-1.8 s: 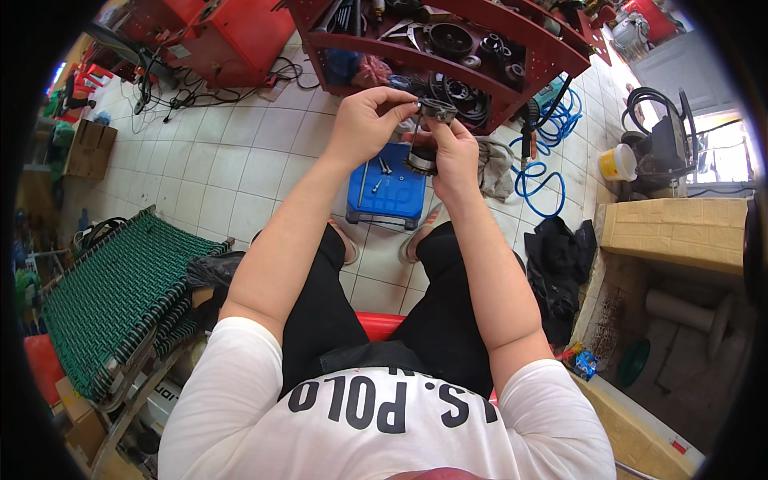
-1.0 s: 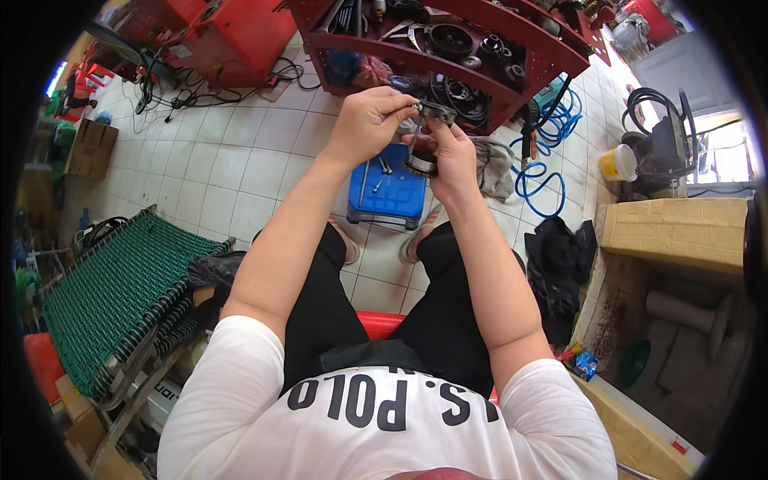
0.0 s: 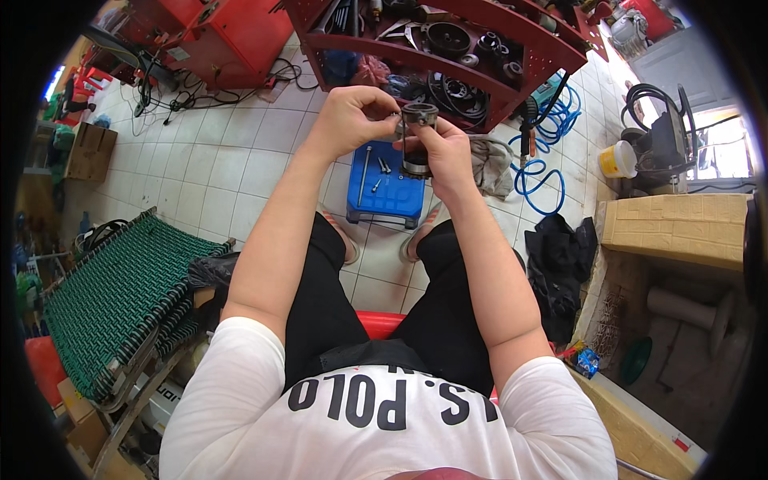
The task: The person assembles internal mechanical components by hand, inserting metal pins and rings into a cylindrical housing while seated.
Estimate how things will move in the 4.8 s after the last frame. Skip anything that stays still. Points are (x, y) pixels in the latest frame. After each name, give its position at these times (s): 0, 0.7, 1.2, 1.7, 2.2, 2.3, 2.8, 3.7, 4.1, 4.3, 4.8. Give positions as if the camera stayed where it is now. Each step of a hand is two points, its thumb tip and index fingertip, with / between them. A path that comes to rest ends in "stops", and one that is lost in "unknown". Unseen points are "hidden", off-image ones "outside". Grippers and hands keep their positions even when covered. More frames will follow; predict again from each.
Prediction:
cylindrical metal housing with toothed end: (418, 139) (417, 138) (415, 139) (418, 138) (403, 140) (402, 142) (365, 115) (358, 115) (362, 117) stops
short silver bolt: (376, 186) (376, 186) (376, 186) (376, 186) (376, 186) (376, 186) (376, 186) (402, 172) (412, 167) (411, 174) (403, 170)
left hand: (396, 121)/(396, 113) (391, 123)/(393, 115) (385, 134)/(395, 125) (391, 127)/(399, 113) (402, 156)/(410, 115) (403, 161)/(411, 123) (366, 118)/(359, 100) (361, 113)/(345, 90) (366, 118)/(353, 100) stops
right hand: (413, 120)/(406, 119) (410, 126)/(406, 125) (409, 139)/(410, 127) (412, 127)/(407, 128) (404, 149)/(409, 139) (401, 154)/(407, 141) (412, 158)/(419, 153) (405, 162)/(409, 164) (418, 165)/(414, 168) (413, 169)/(410, 173) (405, 175)/(409, 173)

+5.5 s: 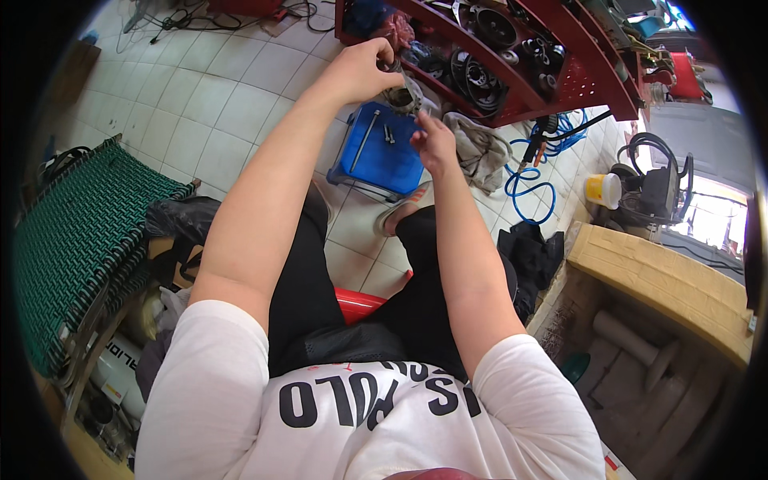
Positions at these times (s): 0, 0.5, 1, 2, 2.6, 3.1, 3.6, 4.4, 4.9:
cylindrical metal housing with toothed end: (395, 82) (393, 90) (391, 87) (392, 83) (402, 115) (403, 108) (402, 112) (399, 85) (313, 303)
short silver bolt: (420, 113) (432, 92) hidden hidden hidden hidden hidden hidden (469, 411)
small metal nut: (412, 126) (423, 98) hidden hidden hidden hidden hidden hidden (448, 385)
left hand: (400, 82)/(385, 61) (397, 89)/(385, 79) (399, 79)/(382, 81) (395, 68)/(388, 71) (409, 108)/(394, 104) (405, 104)/(387, 102) (402, 111)/(388, 109) (382, 80)/(378, 79) (296, 279)/(322, 261)
right hand: (422, 112)/(418, 117) (442, 92)/(432, 91) (411, 86)/(398, 88) (377, 121)/(373, 130) (363, 213)/(370, 218) (368, 204)/(377, 206) (370, 199)/(377, 200) (353, 199)/(366, 201) (448, 374)/(450, 363)

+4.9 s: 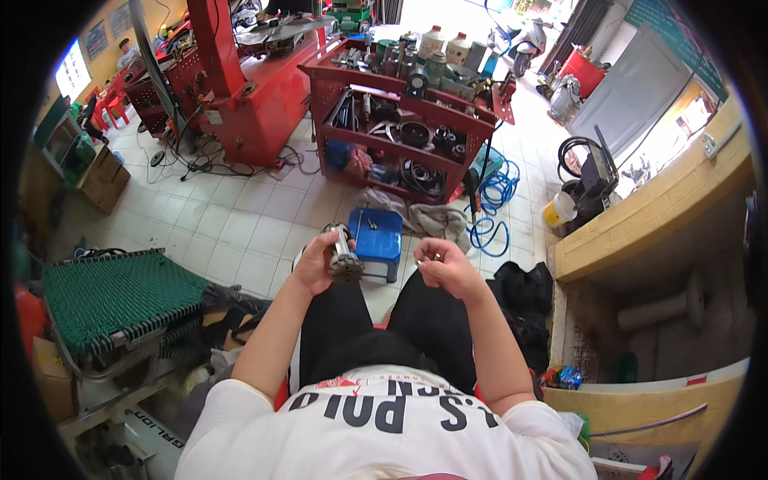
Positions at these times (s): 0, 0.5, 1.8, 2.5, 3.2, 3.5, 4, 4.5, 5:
cylindrical metal housing with toothed end: (342, 253) (342, 279) (374, 306) (382, 324) (378, 328) (382, 286) (386, 270) (384, 261) (396, 249)
short silver bolt: hidden hidden (348, 278) (363, 285) (366, 295) hidden hidden hidden hidden
short silver bolt: (430, 258) (424, 288) (422, 287) (414, 304) hidden hidden hidden hidden hidden
small metal nut: (419, 263) (405, 295) hidden hidden hidden hidden hidden hidden hidden
left hand: (334, 230)/(344, 231) (329, 251)/(357, 248) (386, 296)/(395, 266) (405, 327)/(411, 291) (399, 325)/(402, 316) (402, 303)/(402, 294) (401, 284)/(389, 267) (402, 263)/(391, 261) (414, 245)/(405, 247)
right hand: (421, 265)/(421, 262) (405, 302)/(404, 295) (419, 299)/(420, 268) (421, 306)/(404, 274) (404, 306)/(394, 301) (409, 272)/(386, 268) (410, 264)/(389, 253) (415, 242)/(400, 241) (421, 227)/(407, 230)

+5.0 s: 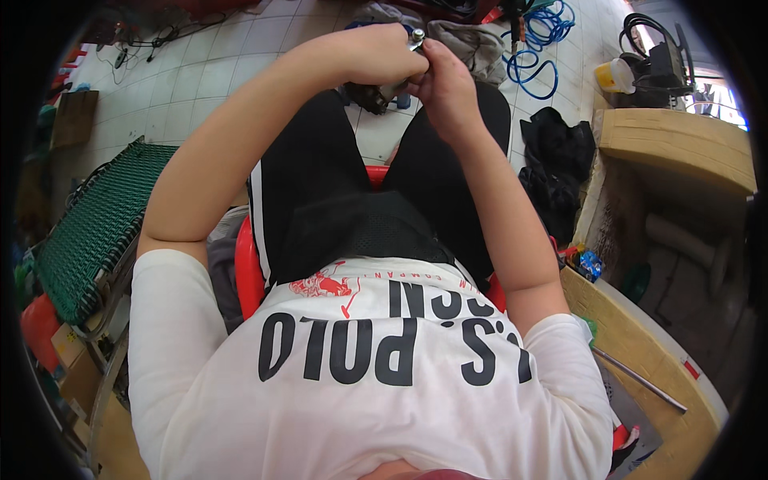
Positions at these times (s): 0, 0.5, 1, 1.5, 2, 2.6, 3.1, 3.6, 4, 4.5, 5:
cylindrical metal housing with toothed end: (390, 72) (421, 38) (472, 44) (472, 47) (471, 46) (442, 37) (452, 34) outside outside (410, 6) (394, 2)
left hand: (420, 67)/(406, 70) (405, 2)/(418, 17) (389, 140)/(384, 145) (374, 163)/(373, 171) (378, 158)/(378, 165) (408, 122)/(400, 121) (368, 34)/(366, 37) outside outside outside outside
right hand: (434, 40)/(409, 44) (456, 15)/(434, 16) (498, 25)/(467, 26) (503, 29)/(470, 23) (498, 27)/(468, 26) (469, 13)/(442, 18) (458, 2)/(416, 12) outside outside outside outside

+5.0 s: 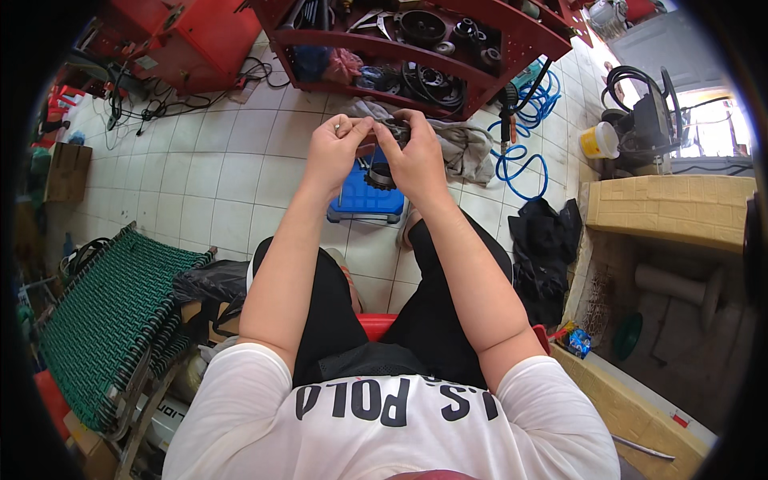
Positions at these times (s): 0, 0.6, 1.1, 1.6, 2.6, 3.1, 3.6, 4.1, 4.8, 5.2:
cylindrical metal housing with toothed end: (384, 154) (370, 155) (373, 157) (384, 163) (392, 156) (395, 158) (396, 158) (399, 158) (402, 155) (406, 152)
left hand: (373, 120)/(352, 137) (348, 118)/(338, 138) (357, 145)/(354, 138) (368, 147)/(367, 143) (382, 135)/(376, 140) (375, 132)/(376, 137) (377, 136)/(381, 136) (376, 136)/(381, 136) (373, 122)/(371, 131) (375, 119)/(375, 126)
right hand: (381, 129)/(400, 119) (381, 130)/(390, 125) (401, 127)/(398, 123) (383, 151)/(386, 131) (388, 140)/(391, 130) (390, 140)/(396, 130) (391, 142)/(393, 129) (394, 143)/(394, 129) (390, 130)/(395, 117) (392, 127)/(398, 114)

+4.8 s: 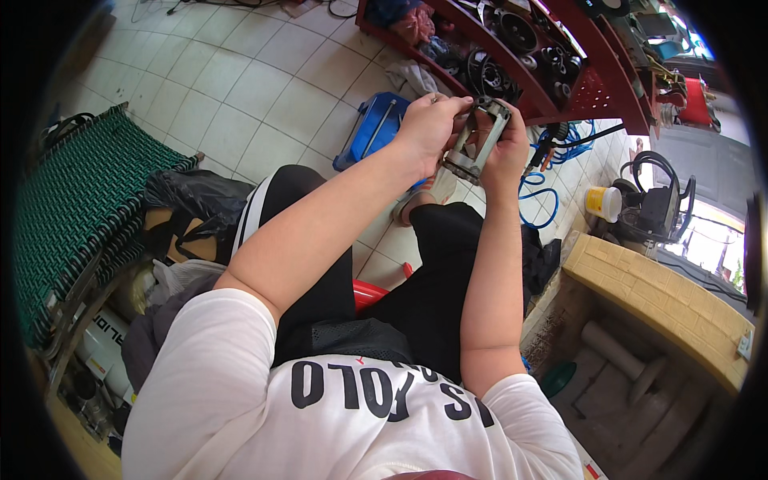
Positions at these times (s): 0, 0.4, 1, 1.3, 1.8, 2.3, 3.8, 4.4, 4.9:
cylindrical metal housing with toothed end: (476, 142) (484, 142) (490, 142) (488, 141) (484, 142) (478, 141) (466, 136) (466, 137) (458, 135)
left hand: (466, 98)/(459, 105) (471, 96)/(466, 102) (477, 95)/(480, 105) (478, 98)/(474, 107) (481, 100)/(467, 111) (470, 95)/(477, 109) (467, 96)/(476, 112) (464, 96)/(473, 109) (453, 96)/(465, 110)
right hand: (476, 113)/(484, 103) (484, 113)/(492, 103) (494, 112)/(502, 103) (492, 112)/(501, 103) (488, 112)/(500, 102) (481, 115)/(493, 105) (478, 117)/(491, 102) stops

